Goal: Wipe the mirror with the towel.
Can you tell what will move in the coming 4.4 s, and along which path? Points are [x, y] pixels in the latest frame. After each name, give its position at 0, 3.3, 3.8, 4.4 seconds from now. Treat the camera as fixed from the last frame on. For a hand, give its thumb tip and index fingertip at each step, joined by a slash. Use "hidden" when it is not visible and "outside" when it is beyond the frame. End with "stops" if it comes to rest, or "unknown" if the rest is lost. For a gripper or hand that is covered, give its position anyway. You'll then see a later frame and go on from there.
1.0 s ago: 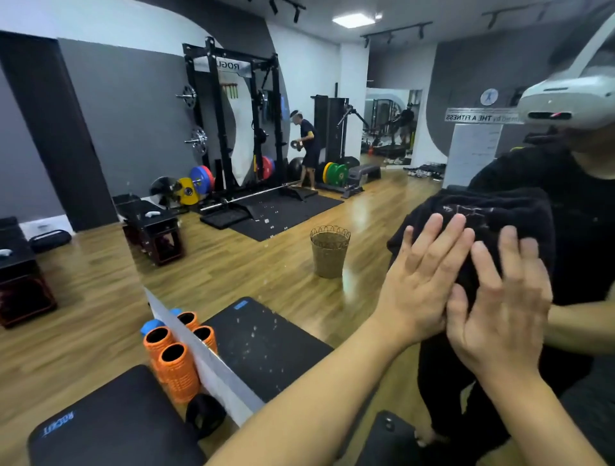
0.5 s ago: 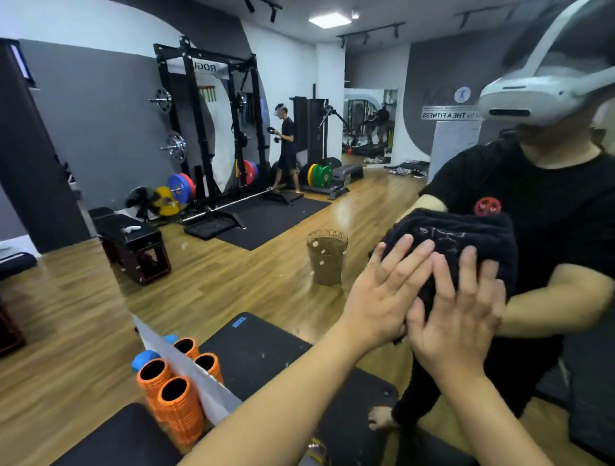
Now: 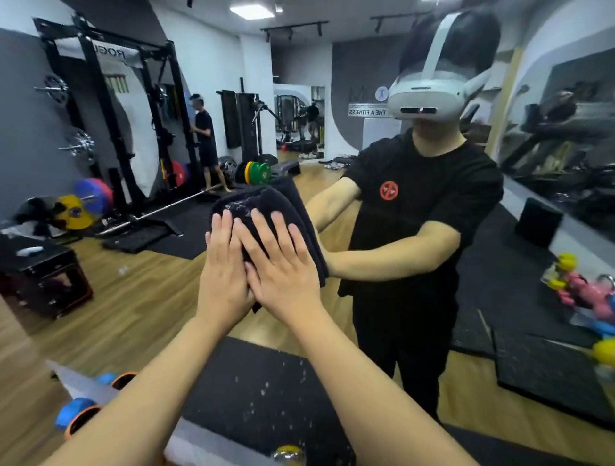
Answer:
dark navy towel: [269, 231] [340, 265] [232, 228] [433, 242]
left hand: [245, 256]/[230, 217] [195, 218]/[185, 183] [200, 233]/[203, 206] [265, 182]/[249, 140]
right hand: [251, 256]/[249, 219] [319, 236]/[364, 242] [201, 246]/[201, 221] [385, 265]/[444, 235]

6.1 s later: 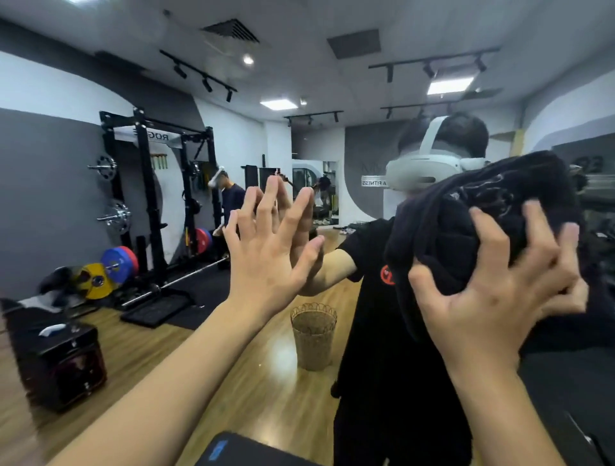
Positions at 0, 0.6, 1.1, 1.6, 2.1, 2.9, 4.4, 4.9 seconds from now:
dark navy towel: [495, 250] [297, 340] [348, 294] [225, 395] [263, 266] [199, 315] [121, 330] [94, 278]
left hand: [315, 237]/[303, 190] [250, 214]/[234, 172] [219, 215]/[203, 178] [201, 234]/[197, 194] [195, 247]/[190, 210] [117, 240]/[125, 219] [67, 255]/[71, 227] [26, 252]/[31, 229]
right hand: [426, 259]/[483, 218] [258, 372]/[260, 332] [309, 296]/[345, 264] [211, 427]/[196, 399] [231, 287]/[251, 250] [168, 333]/[177, 302] [100, 352]/[88, 329] [73, 299]/[75, 269]

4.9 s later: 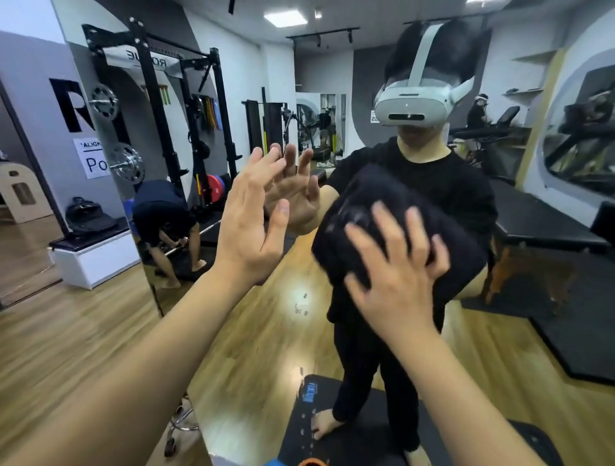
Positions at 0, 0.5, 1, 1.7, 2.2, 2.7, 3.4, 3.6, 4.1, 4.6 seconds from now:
dark navy towel: [396, 235] [290, 342] [335, 211] [250, 311] [216, 242] [199, 278] [181, 292] [199, 272] [338, 254] [394, 355]
left hand: [280, 200]/[279, 162] [252, 230]/[252, 195] [247, 224]/[250, 195] [175, 216]/[175, 196] [142, 217]/[146, 199] [128, 225]/[147, 222] [141, 310]/[141, 287] [155, 292]/[154, 268] [306, 266]/[317, 240] [352, 370]/[372, 347]
right hand: [353, 268]/[354, 223] [285, 380]/[264, 351] [306, 243]/[306, 199] [237, 341]/[220, 318] [187, 265]/[178, 239] [181, 303]/[167, 281] [171, 320]/[159, 305] [180, 295]/[172, 282] [317, 275]/[325, 251] [363, 379]/[393, 359]

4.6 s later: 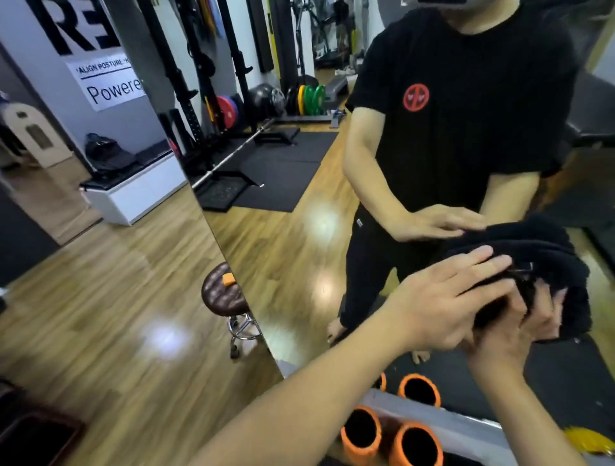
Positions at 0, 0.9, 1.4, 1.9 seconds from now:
dark navy towel: [519, 274] [298, 290] [364, 302] [445, 317]
left hand: [463, 292]/[492, 265] [312, 243]/[342, 227] unknown
right hand: [467, 300]/[509, 278] [301, 290]/[318, 314] unknown

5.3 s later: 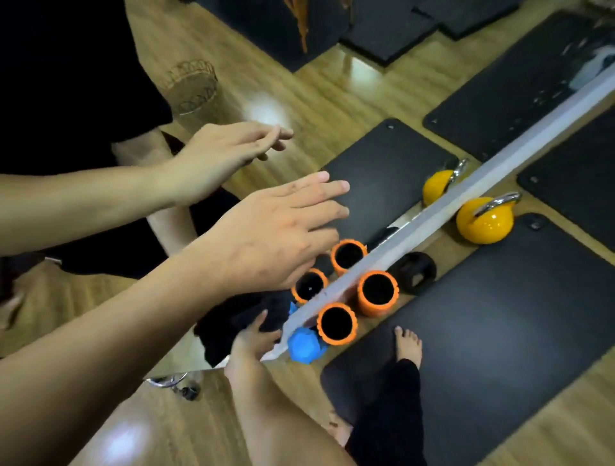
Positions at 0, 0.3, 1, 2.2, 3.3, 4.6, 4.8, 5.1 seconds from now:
dark navy towel: hidden [257, 305] outside [509, 71] [423, 164] [469, 121] [525, 84] outside
left hand: [313, 242]/[320, 235] [311, 223]/[317, 212] [486, 25]/[494, 25] [508, 41]/[494, 45] outside outside outside outside

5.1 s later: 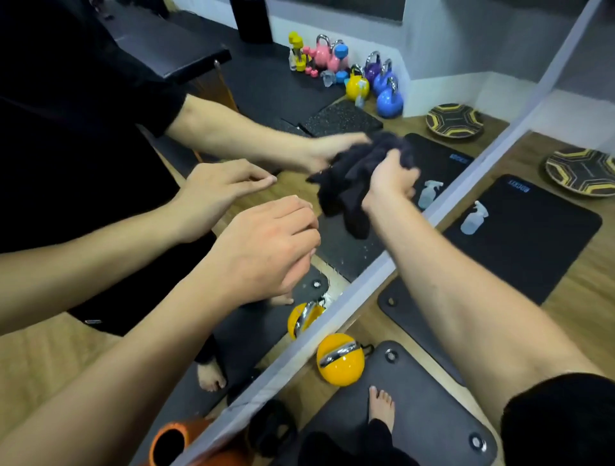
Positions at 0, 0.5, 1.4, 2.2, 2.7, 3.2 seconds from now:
dark navy towel: [363, 178] [334, 177] [388, 124] [279, 299] [402, 166] [258, 323]
left hand: [310, 243]/[305, 243] [318, 196]/[313, 201] [343, 157]/[335, 146] [335, 148]/[322, 145] unknown
right hand: [392, 151]/[402, 164] [301, 206]/[339, 182] [384, 118]/[407, 108] [302, 277]/[295, 286] [416, 156]/[428, 163] [287, 303]/[291, 323]

